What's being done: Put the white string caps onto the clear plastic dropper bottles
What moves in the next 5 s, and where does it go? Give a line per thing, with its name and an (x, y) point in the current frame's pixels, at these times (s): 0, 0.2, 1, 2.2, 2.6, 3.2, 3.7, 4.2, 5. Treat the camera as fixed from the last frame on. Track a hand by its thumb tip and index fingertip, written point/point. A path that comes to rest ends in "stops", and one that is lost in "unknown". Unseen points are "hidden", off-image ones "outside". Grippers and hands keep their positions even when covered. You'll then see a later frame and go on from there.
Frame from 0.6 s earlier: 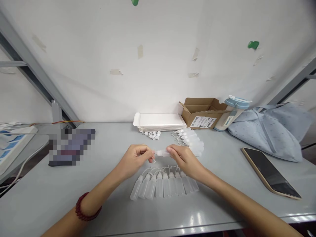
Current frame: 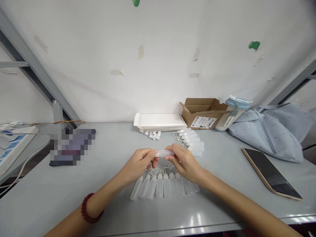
clear plastic dropper bottle: (164, 153) (164, 154) (187, 128) (189, 130) (189, 130) hidden hidden hidden hidden
clear plastic dropper bottle: (195, 186) (195, 186) (195, 186) (198, 183) (196, 180) (177, 154) (169, 155) stops
white string cap: (157, 154) (158, 155) (181, 129) hidden hidden hidden hidden hidden hidden
white string cap: hidden hidden hidden (152, 140) (150, 149) (156, 149) (160, 151) (162, 153) (162, 154)
left hand: (158, 150)/(158, 164) (159, 154)/(156, 166) (148, 144)/(148, 144) (151, 141)/(154, 143) (151, 151)/(149, 153) (159, 151)/(159, 150) (161, 154)/(165, 148) (164, 155)/(167, 156) (164, 153)/(165, 164)
right hand: (167, 156)/(165, 154) (168, 154)/(167, 159) (193, 127)/(187, 126) (193, 181)/(206, 185) (191, 178)/(204, 181) (173, 154)/(176, 159) (169, 159)/(162, 155) (172, 150)/(168, 151) (171, 147)/(173, 153)

